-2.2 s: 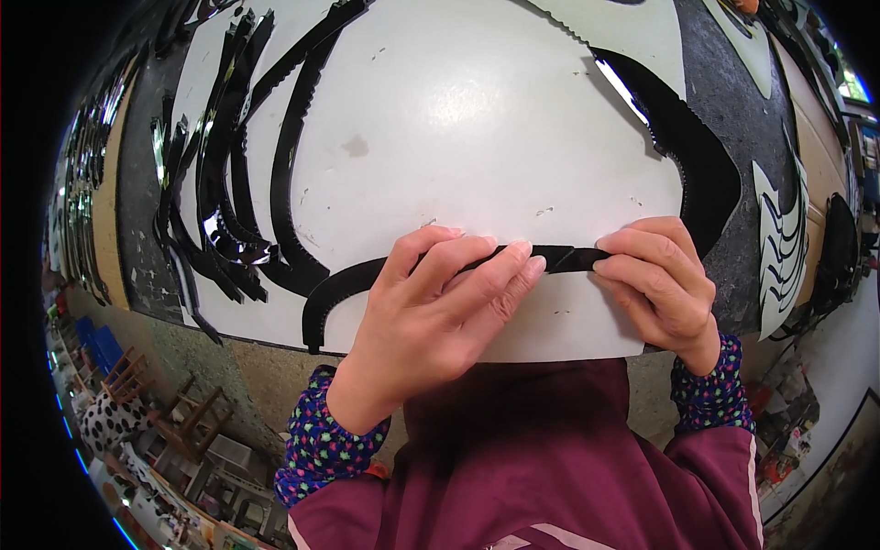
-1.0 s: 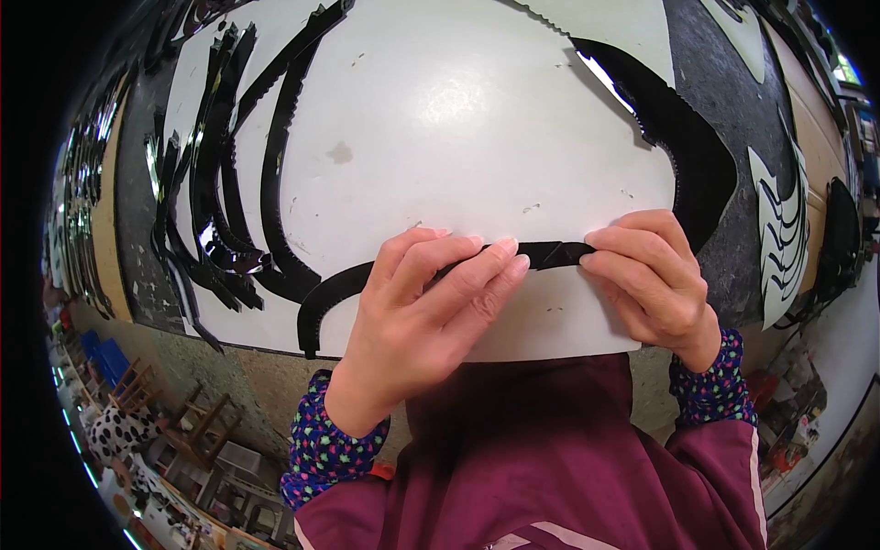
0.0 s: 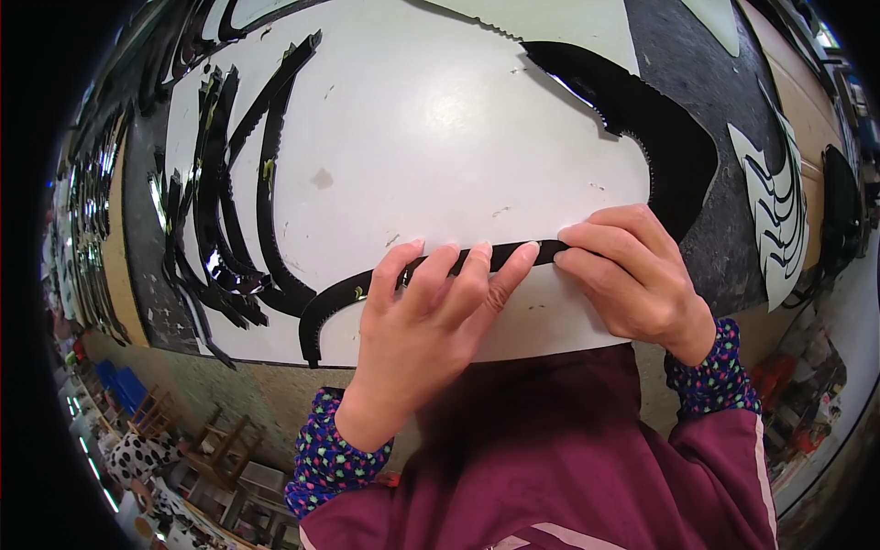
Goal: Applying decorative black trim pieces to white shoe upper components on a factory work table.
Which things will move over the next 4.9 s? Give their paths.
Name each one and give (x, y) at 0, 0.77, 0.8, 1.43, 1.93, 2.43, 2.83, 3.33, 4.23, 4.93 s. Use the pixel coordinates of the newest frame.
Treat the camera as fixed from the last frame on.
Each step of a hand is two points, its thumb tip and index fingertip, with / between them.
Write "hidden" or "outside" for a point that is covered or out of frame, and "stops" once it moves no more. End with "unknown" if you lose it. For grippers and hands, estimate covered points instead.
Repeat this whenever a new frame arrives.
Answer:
curved black trim strip: (407, 272) (389, 270) (387, 270) (382, 271) (389, 266) hidden hidden hidden hidden hidden
black shoe upper with white backing: (674, 140) (677, 149) (676, 148) (677, 152) (692, 163) outside hidden hidden hidden hidden
curved black trim strip: (265, 199) (265, 199) (265, 199) (265, 199) (265, 199) (265, 199) (272, 180) (360, 207) (364, 271) (368, 285)
black shoe upper with white backing: (553, 16) (553, 16) (553, 16) (553, 16) (553, 16) (553, 16) (553, 16) (531, 3) (679, 133) (647, 144)
left hand: (471, 290)/(520, 251) (451, 290)/(483, 237) (445, 288)/(475, 236) (443, 281)/(464, 251) (436, 274)/(441, 252) (336, 247)/(334, 206) (306, 209)/(283, 172) (360, 244)/(355, 184) (447, 281)/(470, 240) unknown
right hand: (584, 271)/(574, 254) (586, 248)/(584, 240) (586, 243)/(582, 233) (473, 136)/(469, 82) (667, 127)/(686, 105) unknown

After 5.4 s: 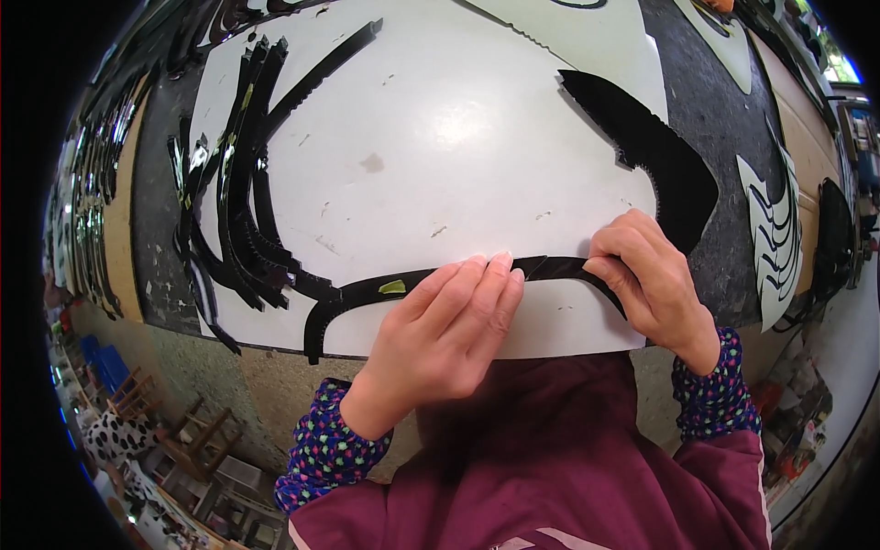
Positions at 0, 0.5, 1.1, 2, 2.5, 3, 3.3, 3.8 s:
black shoe upper with white backing: (674, 165) (674, 162) (684, 162) (685, 164) (686, 166) (686, 169) (688, 167) (694, 177)
left hand: (487, 301)/(510, 275) (487, 301)/(510, 275) (485, 306)/(506, 276) (480, 306)/(505, 277) (485, 307)/(516, 280) (488, 306)/(522, 274) (492, 301)/(531, 259) (484, 296)/(526, 251)
right hand: (587, 264)/(596, 255) (586, 260)/(596, 253) (580, 260)/(591, 250) (580, 257)/(593, 251) (580, 255)/(593, 249) (579, 255)/(592, 250) (577, 255)/(591, 247) (574, 252)/(588, 239)

